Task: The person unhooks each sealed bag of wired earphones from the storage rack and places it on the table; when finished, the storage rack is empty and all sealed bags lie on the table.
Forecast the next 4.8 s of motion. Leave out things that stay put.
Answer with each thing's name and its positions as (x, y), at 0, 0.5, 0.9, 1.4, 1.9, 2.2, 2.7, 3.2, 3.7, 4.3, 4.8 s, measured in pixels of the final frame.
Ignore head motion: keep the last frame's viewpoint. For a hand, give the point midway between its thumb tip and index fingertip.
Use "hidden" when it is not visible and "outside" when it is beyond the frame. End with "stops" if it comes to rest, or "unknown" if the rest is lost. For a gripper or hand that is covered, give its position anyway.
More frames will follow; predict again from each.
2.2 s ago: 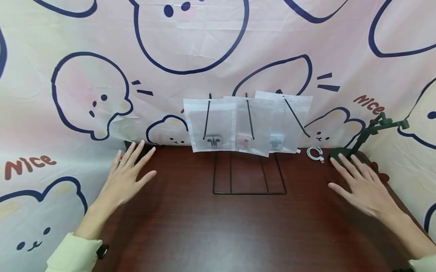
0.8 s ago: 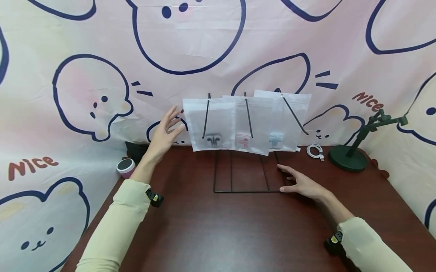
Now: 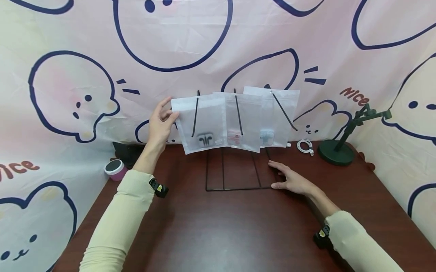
sealed bag of black earphones: (202, 123) (195, 128) (193, 138) (187, 152) (183, 168) (172, 184) (172, 179) (179, 177) (181, 183) (183, 185) (189, 187)
left hand: (171, 104) (168, 105) (167, 110) (163, 121) (148, 139) (135, 152) (136, 152) (146, 148) (156, 154) (162, 159) (160, 159)

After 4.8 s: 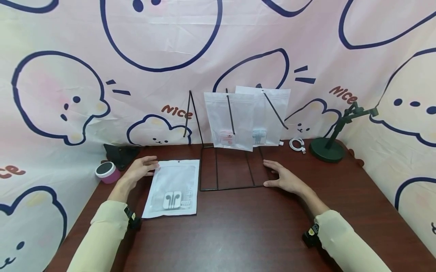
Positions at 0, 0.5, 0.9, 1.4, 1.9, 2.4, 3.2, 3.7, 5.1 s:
sealed bag of pink earphones: (230, 121) (230, 121) (230, 121) (230, 121) (230, 121) (232, 123) (231, 139) (233, 157) (147, 181)
left hand: (153, 161) (156, 151) (170, 143) (187, 124) (200, 110) (203, 111) (211, 127) (208, 142) (113, 155)

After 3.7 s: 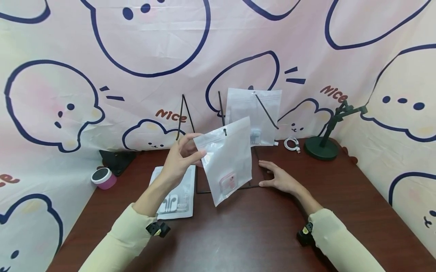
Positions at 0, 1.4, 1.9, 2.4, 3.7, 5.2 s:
sealed bag of pink earphones: (227, 159) (141, 186) hidden hidden (129, 186) (132, 190)
left hand: (201, 144) (107, 160) unknown

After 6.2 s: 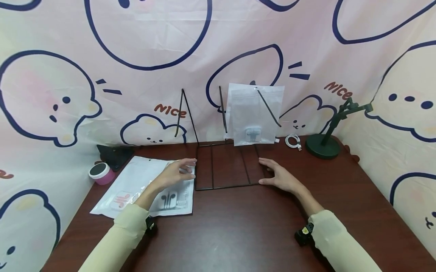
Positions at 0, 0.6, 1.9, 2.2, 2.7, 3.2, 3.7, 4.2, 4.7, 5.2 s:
sealed bag of light blue earphones: (256, 116) (256, 116) (256, 116) (256, 116) (257, 117) (258, 119) (263, 128) (270, 141) (281, 158) (300, 175)
right hand: (254, 170) (254, 170) (266, 141) (276, 114) (277, 104) (273, 102) (279, 103) (289, 114) (303, 129) (319, 143)

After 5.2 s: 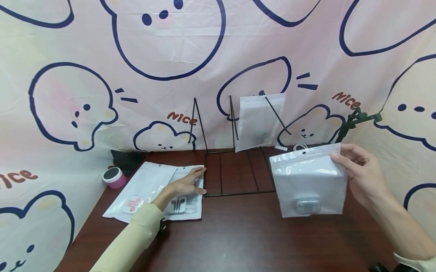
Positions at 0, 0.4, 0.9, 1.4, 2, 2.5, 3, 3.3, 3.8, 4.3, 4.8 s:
sealed bag of light blue earphones: (310, 182) (318, 182) (305, 184) (303, 187) stops
right hand: (328, 151) (332, 152) (317, 152) (310, 157) (309, 161) (311, 155) (301, 139) (295, 125) (287, 110) (280, 105) (284, 112)

